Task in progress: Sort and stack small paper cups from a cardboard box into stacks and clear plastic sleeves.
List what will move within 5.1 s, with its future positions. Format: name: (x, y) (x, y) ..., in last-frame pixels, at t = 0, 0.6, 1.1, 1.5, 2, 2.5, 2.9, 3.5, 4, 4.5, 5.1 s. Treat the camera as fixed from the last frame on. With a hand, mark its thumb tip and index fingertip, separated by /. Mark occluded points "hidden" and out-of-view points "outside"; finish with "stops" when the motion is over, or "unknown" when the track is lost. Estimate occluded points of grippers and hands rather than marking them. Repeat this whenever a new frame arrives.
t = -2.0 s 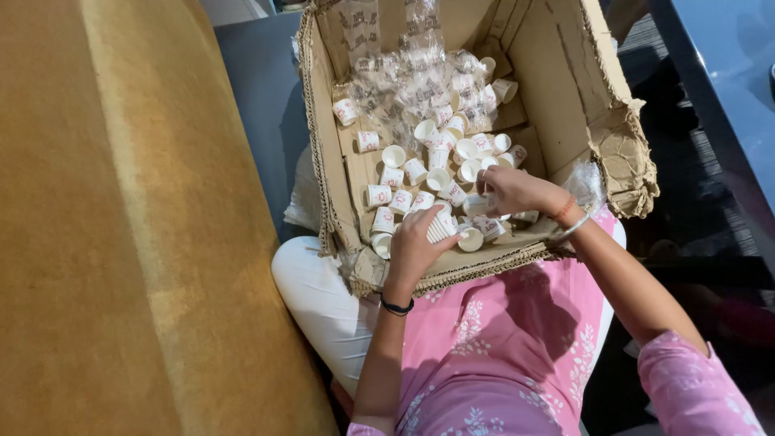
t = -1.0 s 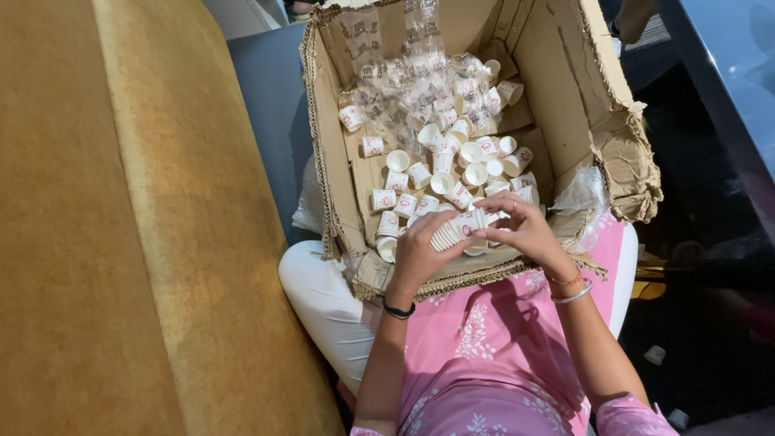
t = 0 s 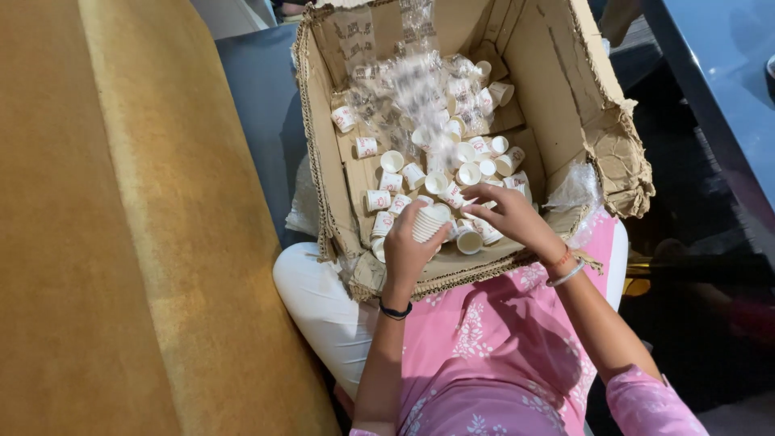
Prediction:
small white paper cup: (454, 196) (444, 186) (446, 204) (436, 211) hidden hidden hidden hidden hidden hidden hidden
small white paper cup: hidden hidden hidden hidden (454, 125) (457, 143) (441, 204) hidden hidden hidden hidden
left hand: (447, 225)/(423, 204) (438, 222)/(411, 195) (449, 231)/(432, 192) (450, 228)/(420, 184) (440, 216)/(411, 201) (439, 220)/(419, 195) (446, 223)/(427, 186) (442, 214)/(422, 192) (451, 224)/(422, 192) (458, 228)/(437, 194) (457, 230)/(431, 200)
right hand: (465, 215)/(461, 196) (462, 188)/(462, 185) (459, 215)/(458, 202) (457, 217)/(453, 208) (457, 134)/(452, 127) (476, 142)/(472, 123) (456, 208)/(451, 188) (449, 197)/(451, 183) (470, 175)/(463, 167) (470, 176)/(467, 169) (507, 171)/(506, 169)

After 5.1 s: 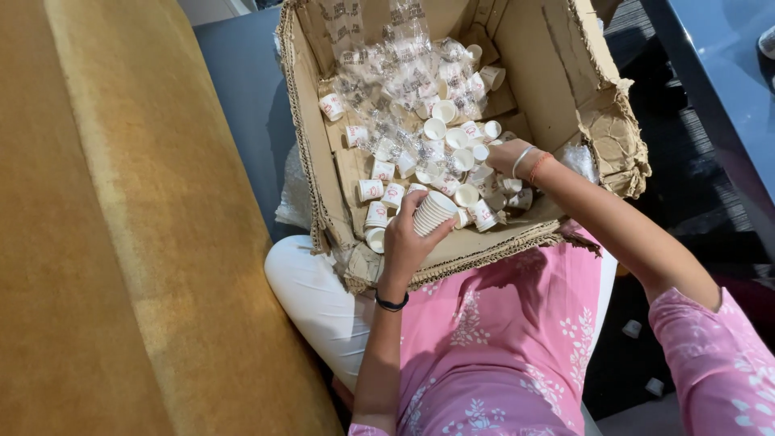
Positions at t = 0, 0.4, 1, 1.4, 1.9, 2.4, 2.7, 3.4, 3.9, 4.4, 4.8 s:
stack of white paper cups: (434, 213) (438, 216) (446, 228) (448, 232) (453, 235) (453, 233) (408, 209) (334, 238) (341, 236) (353, 237) (436, 231)
few nested white paper cups: hidden (500, 172) (477, 210) (495, 213) (492, 214) hidden hidden hidden hidden hidden hidden
few nested white paper cups: hidden hidden hidden hidden hidden hidden hidden hidden (368, 217) (385, 188) (495, 206)
left hand: (452, 222)/(425, 193) (456, 226)/(436, 188) (466, 248)/(443, 186) (462, 249)/(452, 206) (465, 256)/(462, 210) (462, 253)/(461, 206) (427, 214)/(389, 184) (352, 232)/(305, 229) (355, 229)/(298, 226) (370, 232)/(321, 218) (440, 248)/(438, 206)
right hand: (499, 161)/(498, 159) (500, 162)/(499, 164) (489, 196)/(488, 193) (510, 198)/(506, 191) (505, 201)/(498, 193) (473, 222)/(466, 211) (470, 221)/(472, 209) (368, 239)/(354, 226) (372, 232)/(372, 225) (379, 182)/(380, 168) (507, 205)/(498, 189)

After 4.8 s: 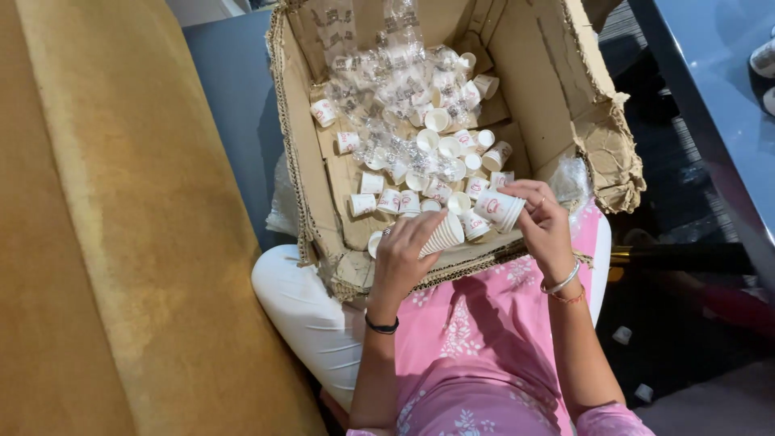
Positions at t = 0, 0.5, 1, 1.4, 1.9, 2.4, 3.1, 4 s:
stack of white paper cups: (438, 235) (445, 245) (452, 245) (447, 236) (414, 216) (398, 211) (375, 211) (402, 209)
few nested white paper cups: (499, 210) (481, 239) (491, 237) hidden hidden hidden hidden hidden
left hand: (442, 252)/(441, 210) (448, 262)/(454, 221) (449, 264)/(455, 223) (453, 255)/(445, 210) (431, 228)/(402, 192) (416, 224)/(392, 201) (397, 220)/(367, 203) (416, 230)/(391, 201)
right hand: (511, 209)/(502, 192) (498, 226)/(489, 218) (500, 221)/(498, 213) (475, 212)/(463, 191) (435, 240)/(408, 221) (424, 163)/(429, 169) (441, 248)/(416, 233) (432, 163)/(422, 170)

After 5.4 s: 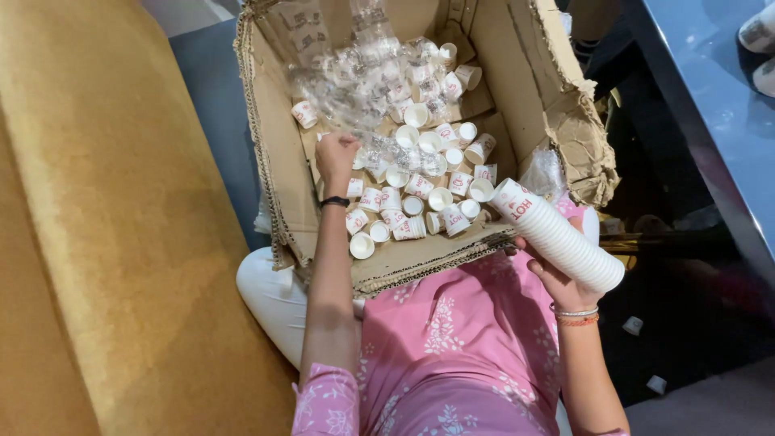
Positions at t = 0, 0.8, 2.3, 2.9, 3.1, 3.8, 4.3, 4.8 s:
stack of white paper cups: (557, 237) (628, 293) (569, 297) (522, 215) (508, 195) (515, 196) (523, 199) (533, 177)
clear printed plastic sleeve: (381, 148) (539, 207) (550, 188) (502, 182) (500, 187) (512, 205) (519, 206) (533, 176)
left hand: (359, 142)/(349, 135) (525, 226)/(557, 211) (552, 272)/(555, 264) (519, 254)/(525, 242) (523, 239)/(525, 226) (497, 222)/(496, 201) (497, 220)/(509, 196) (531, 231)/(534, 196)
right hand: (595, 238)/(567, 217) (675, 310)/(640, 270) (568, 322)/(573, 265) (529, 254)/(540, 233) (519, 229)/(552, 195) (518, 228)/(523, 223) (523, 250)/(512, 232) (516, 229)/(537, 218)

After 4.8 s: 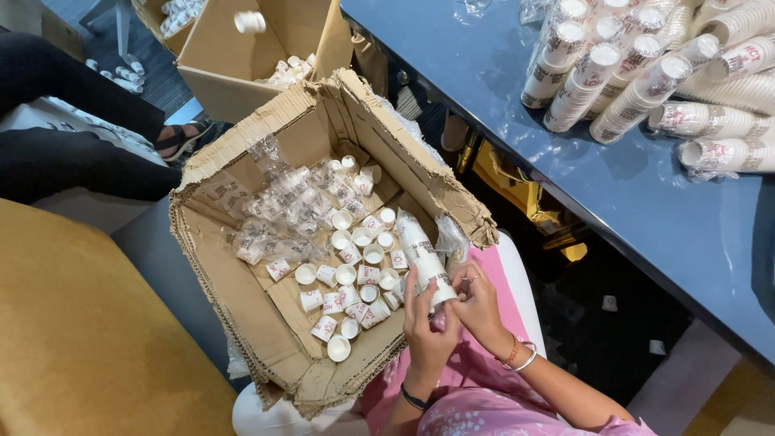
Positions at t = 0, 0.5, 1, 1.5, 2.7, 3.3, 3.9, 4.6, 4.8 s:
stack of white paper cups: (425, 264) (475, 263) (632, 151) (595, 112) stops
clear printed plastic sleeve: (425, 264) (475, 263) (632, 151) (595, 112) stops
left hand: (446, 306)/(433, 280) (454, 297)/(439, 289) (414, 290)/(408, 278) (421, 297)/(418, 289) (347, 288)/(331, 293) (352, 305)/(351, 291) (342, 319)/(342, 284) (325, 260)/(305, 244) (331, 234)/(322, 229)
right hand: (445, 297)/(455, 282) (464, 298)/(459, 266) (597, 169)/(640, 169) (576, 159)/(579, 154) (397, 253)/(418, 241) (379, 294)/(376, 275) (387, 290)/(379, 273) (395, 300)/(395, 293) (395, 305)/(396, 299)

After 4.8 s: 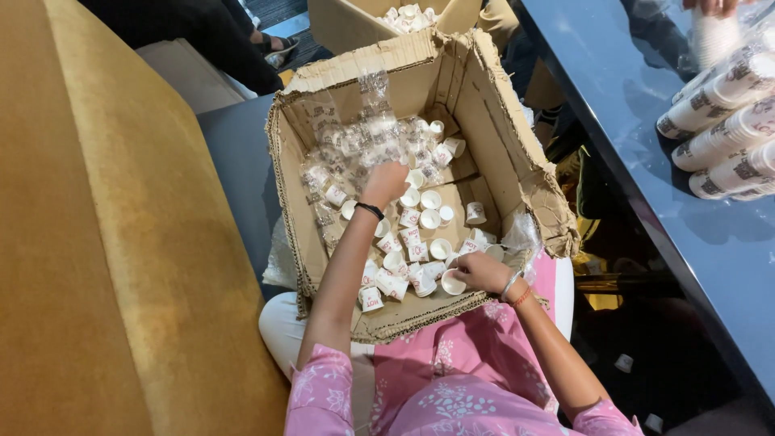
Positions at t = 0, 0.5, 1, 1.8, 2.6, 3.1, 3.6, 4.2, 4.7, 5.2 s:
bunch of clear plastic sleeves: (368, 147) (372, 127) (375, 141) (402, 238) (426, 252) (410, 243) (409, 235) (394, 220) (395, 215) (392, 245)
clear printed plastic sleeve: hidden hidden hidden (367, 130) (368, 125) (388, 126) (397, 108) (397, 108) (401, 129) hidden
left hand: (408, 187)/(401, 179) (377, 153)/(346, 110) (363, 133)/(350, 132) (392, 226)/(395, 228) (387, 163)/(376, 139) (400, 174)/(393, 155) (408, 199)/(392, 202) (378, 162)/(369, 141) (358, 179)/(356, 176) (374, 239)/(374, 238)
right hand: (452, 274)/(452, 270) (437, 147)/(439, 124) (390, 147)/(400, 121) (415, 260)/(415, 243) (431, 150)/(433, 126) (443, 221)/(442, 216) (448, 214)/(438, 223) (409, 217)/(418, 205) (406, 177)/(408, 165) (392, 242)/(388, 238)

